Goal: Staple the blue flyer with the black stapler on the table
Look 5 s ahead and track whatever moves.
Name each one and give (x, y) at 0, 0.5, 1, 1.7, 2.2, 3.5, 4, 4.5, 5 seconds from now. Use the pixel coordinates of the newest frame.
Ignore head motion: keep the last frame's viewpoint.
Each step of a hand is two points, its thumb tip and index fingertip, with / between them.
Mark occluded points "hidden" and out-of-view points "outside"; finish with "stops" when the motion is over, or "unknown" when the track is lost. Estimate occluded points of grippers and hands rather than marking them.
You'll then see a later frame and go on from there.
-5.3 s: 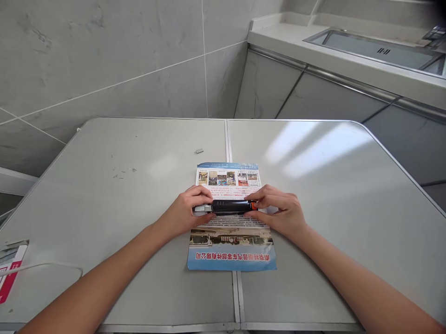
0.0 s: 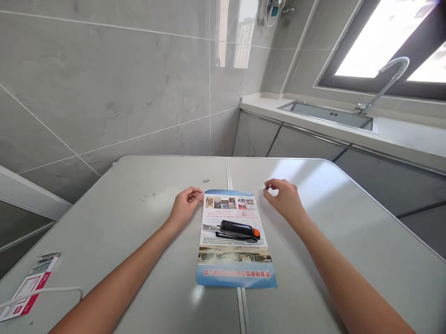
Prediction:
black stapler: (238, 230) (238, 230) (238, 229) (237, 232) (237, 234) (236, 245) (281, 207) (276, 219) (275, 213)
small strip of staples: (206, 180) (268, 185) stops
left hand: (204, 195)/(204, 196) (202, 184)/(208, 184) (191, 205)/(199, 204) (211, 232)/(220, 228) (212, 235)/(219, 235) (217, 234)/(218, 231) (215, 250)/(225, 227) (215, 252)/(226, 229) (214, 252)/(226, 230)
right hand: (266, 191)/(263, 189) (267, 188)/(267, 185) (254, 214)/(252, 220) (242, 230)/(243, 233) (242, 231)/(243, 233) (240, 247)/(236, 237) (281, 211)/(278, 206) (274, 226)/(267, 219) (272, 220)/(268, 215)

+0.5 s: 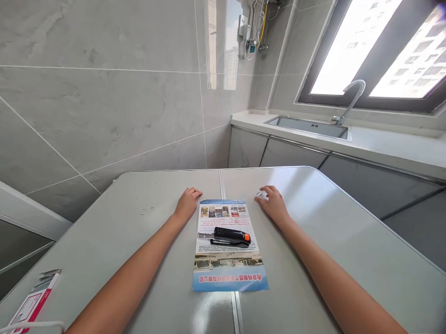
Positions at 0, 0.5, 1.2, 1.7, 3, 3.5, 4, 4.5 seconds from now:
black stapler: (231, 238) (231, 236) (231, 239) (231, 241) (229, 251) (270, 214) (265, 225) (264, 220)
left hand: (198, 196)/(204, 195) (188, 216)/(196, 215) (206, 240)/(214, 236) (206, 243)/(213, 242) (211, 241)/(212, 238) (211, 259)/(220, 235) stops
right hand: (258, 197)/(258, 194) (244, 221)/(243, 226) (235, 237)/(236, 240) (235, 237)/(236, 240) (232, 252)/(228, 242) (270, 217)/(268, 213) (264, 231)/(258, 225) (263, 226)/(259, 221)

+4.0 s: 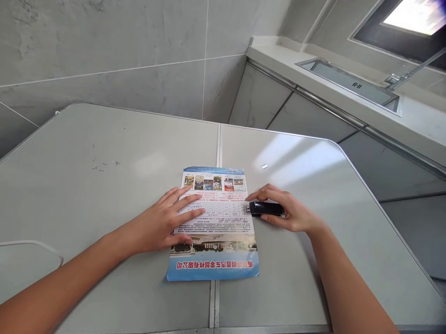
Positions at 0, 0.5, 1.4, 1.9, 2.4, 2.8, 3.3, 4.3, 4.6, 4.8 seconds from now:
black stapler: (267, 209) (267, 201) (260, 206) (259, 206) (257, 207) (256, 207) (257, 209) (250, 208) (261, 206) (272, 200)
blue flyer: (213, 222) (213, 222) (216, 231) stops
left hand: (191, 237)/(206, 213) (189, 237)/(206, 215) (187, 246)/(205, 225) (187, 245)/(206, 226) (187, 246)/(205, 225) (187, 246)/(207, 225) (188, 247)/(206, 226) (187, 246)/(207, 225) (188, 241)/(204, 224) (189, 225)/(198, 216)
right hand: (263, 216)/(257, 206) (262, 208)/(259, 201) (253, 210)/(244, 203) (255, 208)/(244, 204) (253, 209)/(242, 205) (252, 210)/(242, 206) (253, 211)/(243, 204) (250, 210)/(237, 207) (258, 212)/(253, 207) (268, 205)/(267, 202)

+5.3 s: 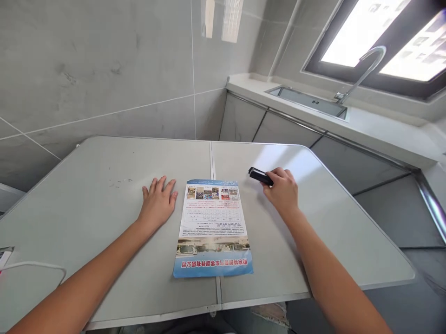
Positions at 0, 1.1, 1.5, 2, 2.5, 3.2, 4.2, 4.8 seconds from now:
black stapler: (262, 176) (254, 219) (254, 219) (254, 219) (254, 219) (254, 219) (254, 222) (256, 218)
left hand: (174, 192)/(174, 182) (174, 191)/(174, 183) (173, 192)/(174, 183) (171, 194)/(173, 184) (170, 193)/(173, 183) (181, 187)/(184, 184) (218, 164)/(222, 166) (203, 173)/(201, 171)
right hand: (262, 183)/(260, 181) (283, 186)/(284, 196) (286, 208)/(285, 214) (284, 209)/(281, 213) (284, 208)/(280, 210) (286, 218)/(281, 221) (262, 229)/(259, 217) (263, 222)/(260, 212)

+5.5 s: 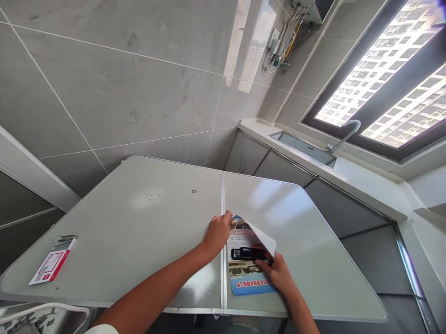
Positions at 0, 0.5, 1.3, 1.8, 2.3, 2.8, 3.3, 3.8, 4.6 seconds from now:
black stapler: (249, 254) (243, 263) (173, 247) (183, 266) (184, 272) (180, 268) stops
blue flyer: (249, 258) (244, 254) (187, 238) (197, 249) (194, 247) (189, 246) stops
left hand: (230, 218)/(233, 219) (224, 215)/(225, 217) (180, 199)/(183, 197) (191, 208)/(195, 209) (181, 208)/(183, 210) (185, 207)/(185, 210) (185, 207)/(184, 211) (186, 207)/(184, 211) (185, 207)/(187, 208)
right hand: (256, 257)/(254, 247) (252, 266)/(248, 256) (178, 259)/(178, 249) (189, 277)/(186, 264) (192, 280)/(186, 268) (218, 205)/(217, 205) (212, 208)/(208, 208) (205, 211)/(206, 200) (222, 204)/(219, 205)

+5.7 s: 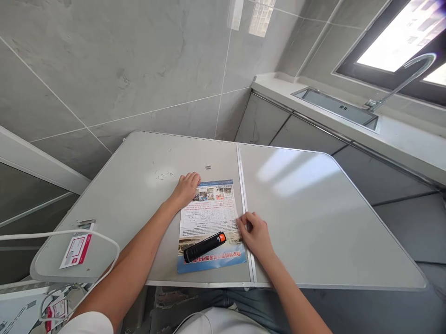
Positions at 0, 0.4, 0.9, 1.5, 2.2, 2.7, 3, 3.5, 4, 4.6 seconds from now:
black stapler: (205, 247) (205, 247) (205, 247) (242, 246) (247, 221) (248, 221) (248, 220) (249, 218) (244, 224) (252, 228)
blue flyer: (211, 224) (212, 220) (238, 223) stops
left hand: (193, 184)/(199, 186) (195, 180)/(200, 183) (225, 183)/(229, 184) (221, 217)/(231, 210) (225, 232)/(229, 213) (231, 224)/(231, 216) (231, 225)/(231, 217) (222, 209)/(223, 197) (215, 204)/(224, 201) (215, 201)/(219, 199)
right hand: (238, 218)/(244, 227) (242, 239)/(237, 243) (269, 245)/(263, 249) (253, 260)/(249, 233) (254, 225)/(247, 215) (271, 223)/(263, 220) (271, 222)/(263, 222) (254, 223)/(250, 214) (247, 234)/(236, 228) (252, 229)/(253, 220)

